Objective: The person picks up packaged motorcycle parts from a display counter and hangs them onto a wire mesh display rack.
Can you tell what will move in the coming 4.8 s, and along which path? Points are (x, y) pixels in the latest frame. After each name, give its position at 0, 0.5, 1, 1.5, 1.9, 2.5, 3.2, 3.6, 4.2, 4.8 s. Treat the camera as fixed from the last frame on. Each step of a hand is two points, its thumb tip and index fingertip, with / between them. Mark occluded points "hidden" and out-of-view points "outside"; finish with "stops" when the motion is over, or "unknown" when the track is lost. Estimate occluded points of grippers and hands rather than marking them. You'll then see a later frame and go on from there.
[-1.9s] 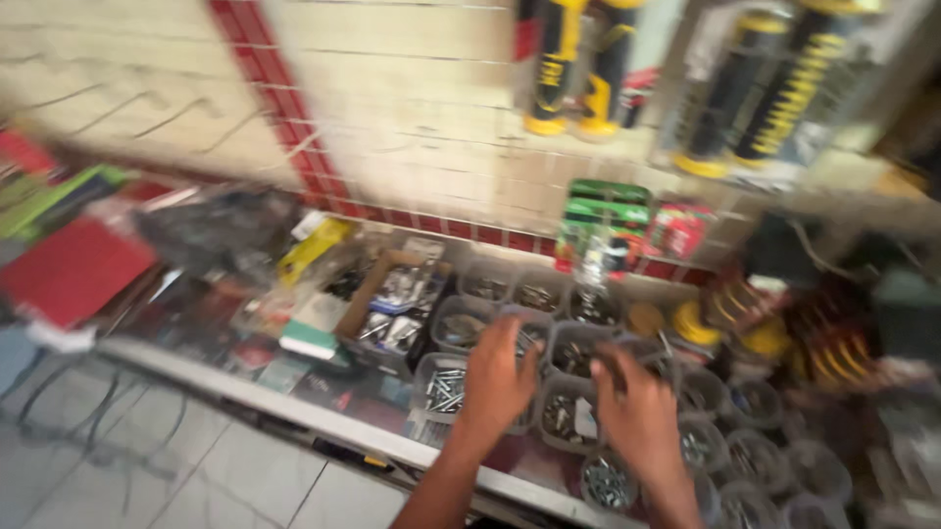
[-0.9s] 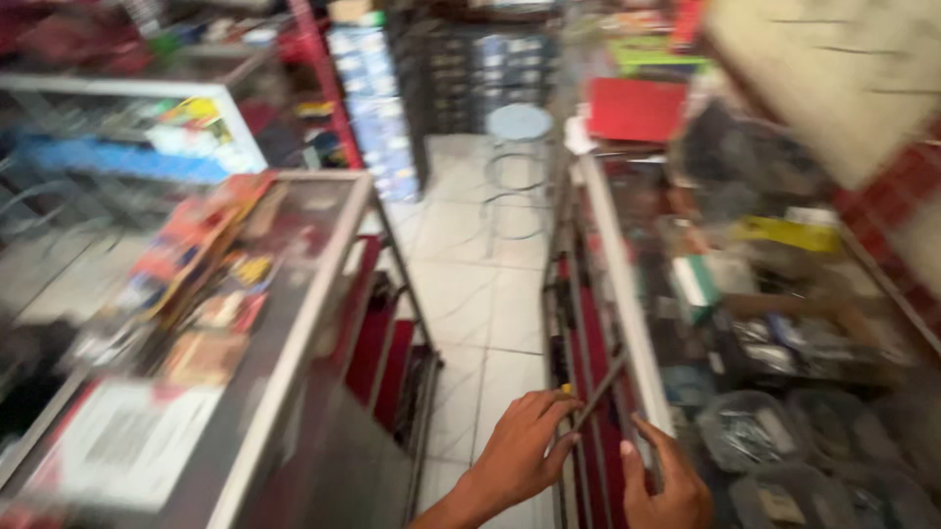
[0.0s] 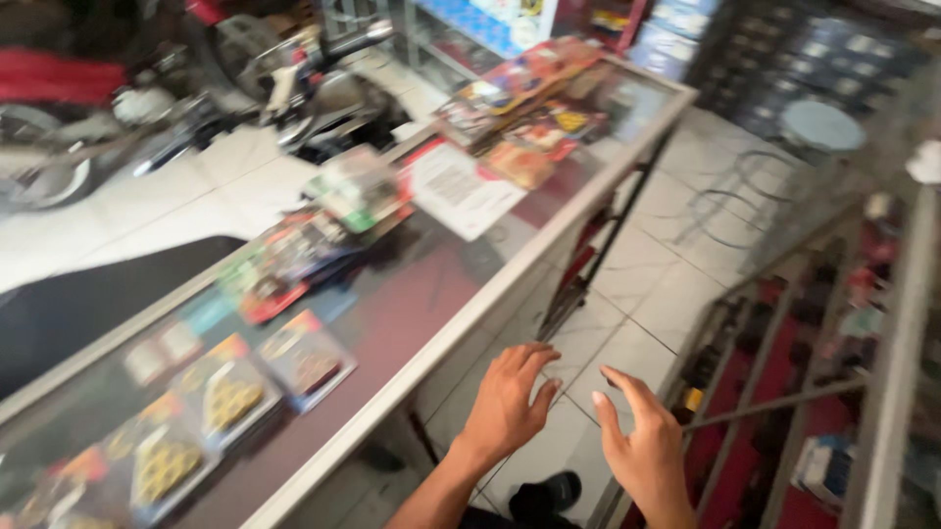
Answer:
green LED bulb blister pack: (265, 282) (265, 282) (265, 282) (265, 282) (224, 282) (204, 275) (203, 277) (331, 333) (477, 370) (639, 370)
left hand: (555, 386)/(556, 357) (380, 379)/(371, 357) (299, 289)/(287, 281) (251, 277)/(212, 283) (240, 273)/(217, 287) (215, 269)/(189, 281) (214, 306)/(150, 303) (333, 377)/(243, 355) (428, 402)/(426, 393) (628, 387)/(626, 380)
right hand: (597, 394)/(607, 366) (420, 380)/(422, 351) (356, 300)/(348, 278) (257, 266)/(236, 239) (260, 270)/(248, 252) (265, 277)/(260, 256) (261, 265)/(245, 239) (346, 336)/(333, 329) (497, 377)/(481, 369) (709, 396)/(674, 382)

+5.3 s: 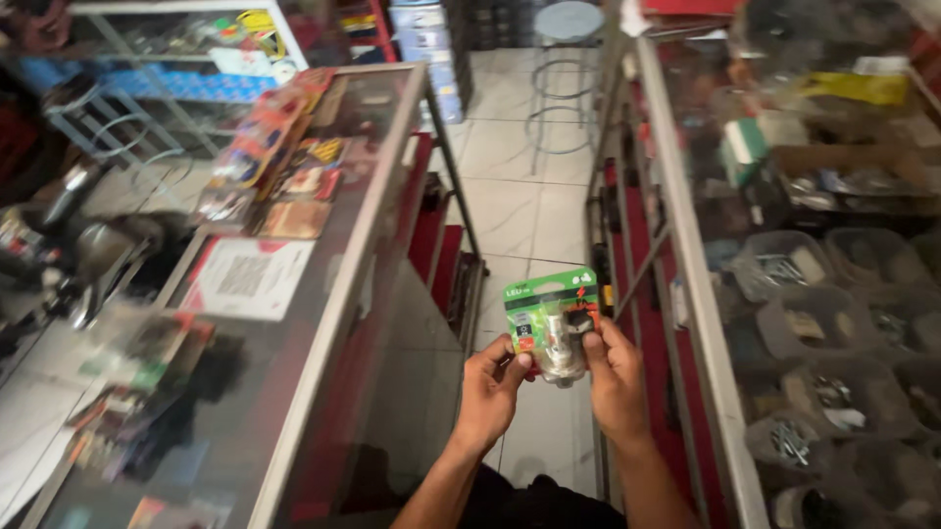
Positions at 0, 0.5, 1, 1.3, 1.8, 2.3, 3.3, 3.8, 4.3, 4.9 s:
green LED bulb blister pack: (554, 323) (652, 315) (682, 269) (716, 274) (844, 308) outside outside outside outside outside
left hand: (530, 356)/(539, 355) (613, 343)/(622, 344) (645, 287)/(650, 295) (676, 286)/(684, 294) (784, 303)/(800, 317) outside outside outside outside outside
right hand: (589, 332)/(569, 322) (683, 341)/(671, 318) (708, 305)/(697, 288) (736, 317)/(730, 304) (851, 369)/(845, 353) outside outside outside outside outside

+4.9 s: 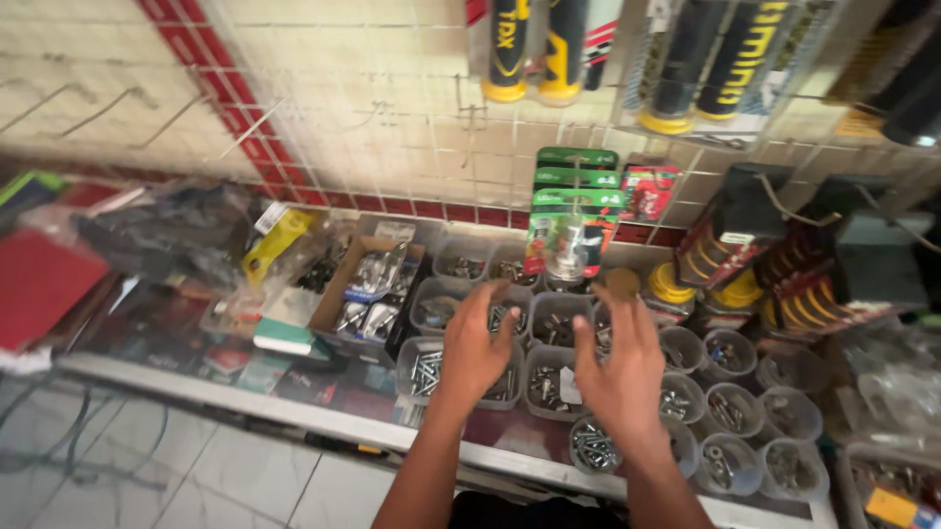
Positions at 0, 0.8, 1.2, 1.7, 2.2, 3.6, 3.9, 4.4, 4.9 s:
green LED bulb blister pack: (572, 235) (572, 235) (572, 235) (539, 237) (542, 236) (539, 240) (529, 245) (544, 241) (544, 241)
left hand: (514, 311)/(503, 283) (505, 305)/(502, 281) (498, 209)/(503, 190) (524, 200)/(517, 191) (520, 204)/(517, 198) (508, 227)/(509, 225) (497, 241)/(496, 228) (443, 344)/(428, 307) (389, 456)/(360, 425)
right hand: (583, 320)/(599, 287) (539, 346)/(542, 310) (558, 271)/(574, 221) (506, 269)/(539, 219) (511, 257)/(547, 218) (504, 274)/(540, 223) (495, 286)/(534, 233) (457, 375)/(462, 328) (405, 478)/(386, 432)

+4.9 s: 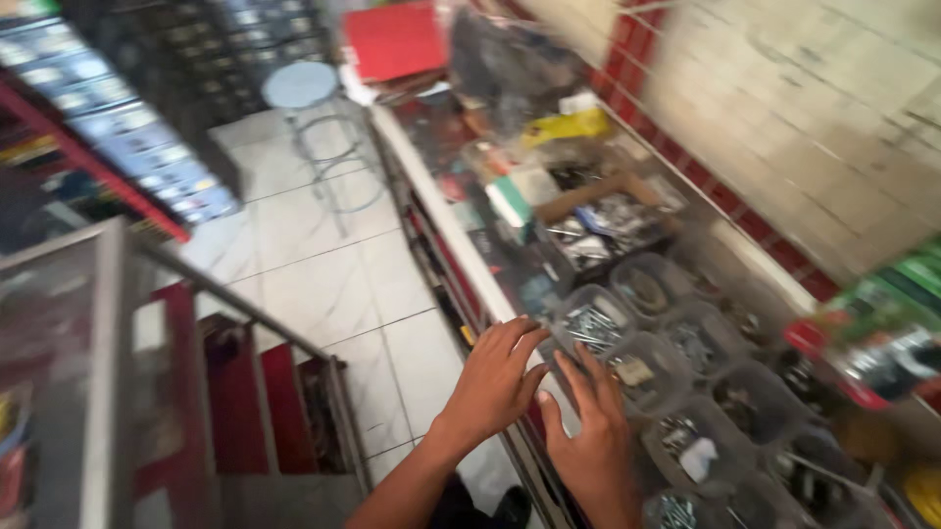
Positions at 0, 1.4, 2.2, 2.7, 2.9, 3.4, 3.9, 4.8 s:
left hand: (544, 371)/(545, 331) outside outside outside outside unknown
right hand: (544, 396)/(559, 353) outside outside outside outside unknown

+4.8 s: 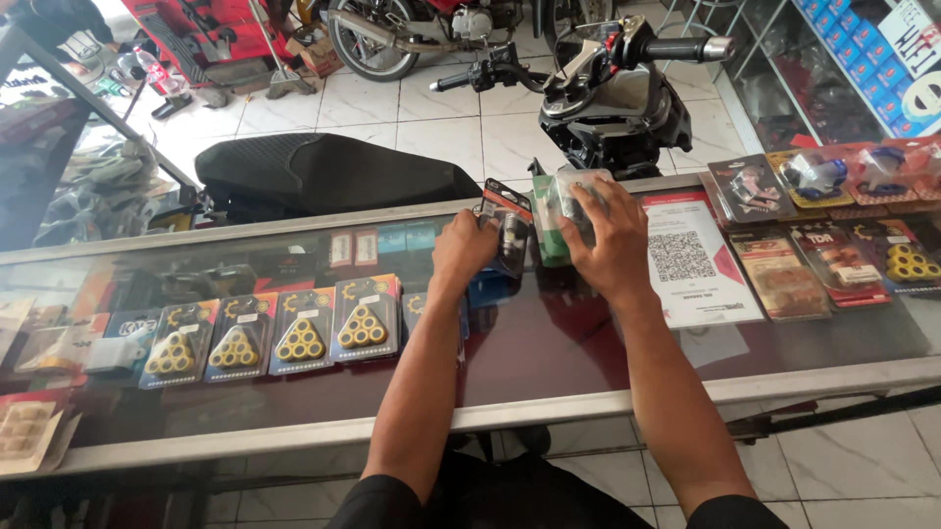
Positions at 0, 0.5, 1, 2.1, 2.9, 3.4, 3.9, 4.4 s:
black and orange Osram LED bulb pack: (504, 226) (494, 221) (502, 260) (563, 451) outside outside outside outside
left hand: (493, 221)/(474, 224) (473, 217)/(459, 221) (473, 269)/(467, 274) (530, 439)/(550, 438) outside outside outside outside
right hand: (561, 219)/(574, 187) (563, 220)/(577, 185) (550, 273)/(554, 252) (580, 476)/(572, 469) outside outside outside outside

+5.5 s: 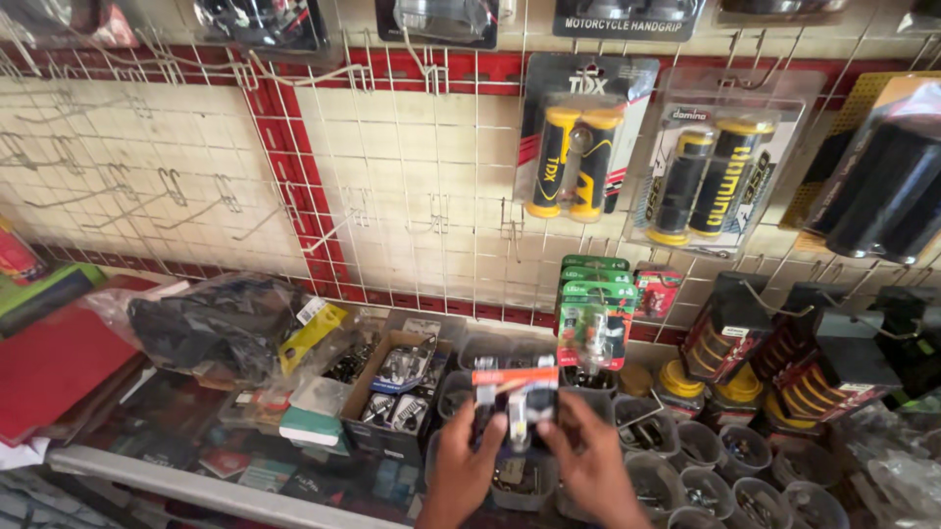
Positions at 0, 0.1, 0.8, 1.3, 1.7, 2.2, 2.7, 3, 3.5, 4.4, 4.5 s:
black and orange Osram LED bulb pack: (516, 403) (520, 373) (523, 310) (516, 303) (521, 302) (536, 304) (550, 304) (550, 309) (542, 314) (490, 326) (490, 326)
left hand: (501, 418)/(500, 398) (504, 387)/(503, 366) (510, 319)/(512, 307) (505, 308)/(500, 301) (511, 309)/(503, 308) (528, 312)/(523, 289) (542, 294)/(548, 277) (541, 296)/(545, 281) (533, 304)/(534, 283) outside/(451, 491) outside
right hand: (542, 429)/(547, 397) (545, 397)/(553, 365) (543, 332)/(557, 306) (528, 338)/(567, 282) (515, 354)/(543, 298) (512, 345)/(540, 299) (524, 343)/(546, 299) (528, 348)/(547, 304) (527, 358)/(539, 308) outside/(470, 482) outside/(447, 524)

